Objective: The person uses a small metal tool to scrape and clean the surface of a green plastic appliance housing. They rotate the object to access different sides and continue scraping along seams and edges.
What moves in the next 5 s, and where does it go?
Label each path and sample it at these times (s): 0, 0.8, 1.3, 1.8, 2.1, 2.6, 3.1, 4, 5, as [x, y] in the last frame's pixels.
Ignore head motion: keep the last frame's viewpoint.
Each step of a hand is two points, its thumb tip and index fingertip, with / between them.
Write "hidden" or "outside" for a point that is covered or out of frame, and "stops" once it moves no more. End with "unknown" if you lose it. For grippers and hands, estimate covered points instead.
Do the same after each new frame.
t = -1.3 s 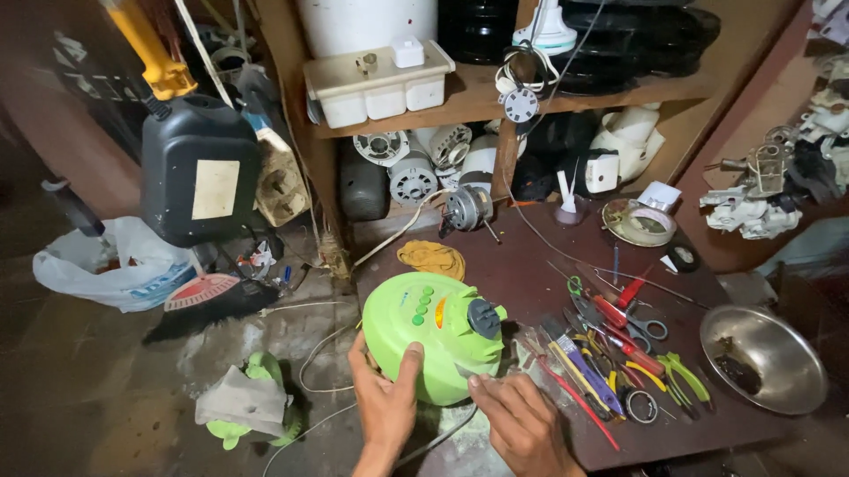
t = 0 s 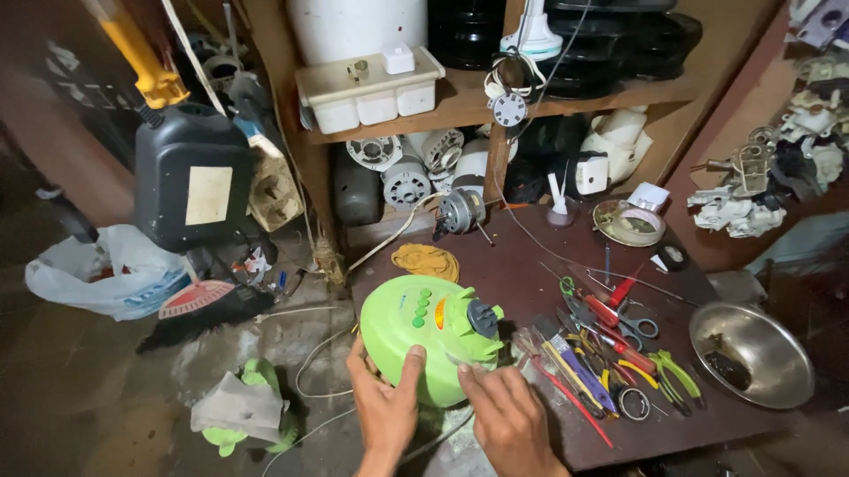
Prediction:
small gray scraping tool: [458, 362] [457, 364] [456, 366] [454, 364] [454, 358] [456, 360] [456, 360] [454, 360] [501, 371]
left hand: [415, 351]/[366, 331] [418, 354]/[370, 332] [420, 356]/[370, 333] [421, 356]/[371, 334] [428, 358]/[375, 337] [431, 360]/[376, 340] [434, 362]/[376, 342] [433, 365]/[378, 343] [444, 359]/[383, 328]
right hand: [484, 385]/[461, 368] [479, 390]/[459, 373] [480, 392]/[459, 374] [476, 388]/[455, 371] [469, 387]/[456, 363] [473, 388]/[459, 365] [476, 392]/[456, 364] [468, 394]/[454, 360] [513, 380]/[504, 364]

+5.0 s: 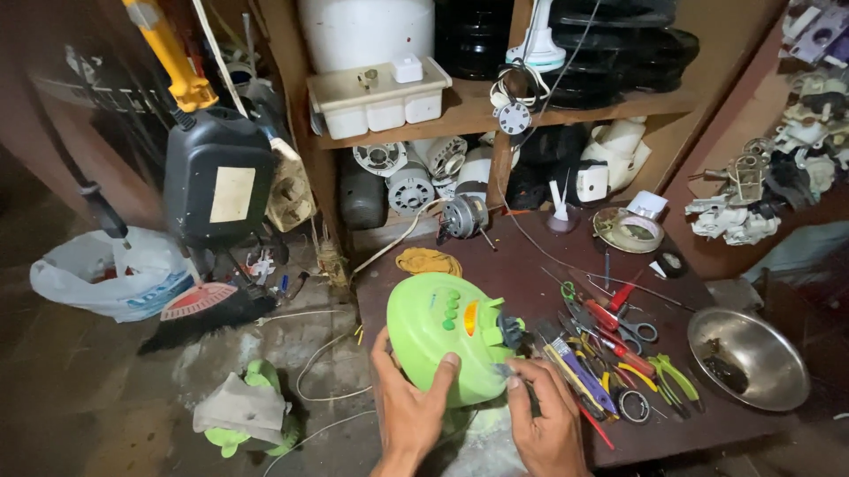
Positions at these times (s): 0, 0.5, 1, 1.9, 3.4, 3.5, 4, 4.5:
green plastic fan base housing: [447, 337] [462, 334] [467, 335] [464, 333] [444, 332] stops
small gray scraping tool: [505, 371] [509, 343] [510, 340] [502, 349] [493, 347] [492, 349] [489, 336] [485, 331]
left hand: [450, 358]/[390, 328] [466, 356]/[410, 309] [472, 359]/[417, 307] [467, 354]/[415, 304] [444, 337]/[387, 308] stops
right hand: [516, 379]/[507, 364] [523, 351]/[510, 338] [524, 353]/[509, 334] [515, 356]/[503, 349] [496, 357]/[492, 341] [496, 360]/[492, 344] [493, 348]/[487, 334] [491, 338]/[481, 329]

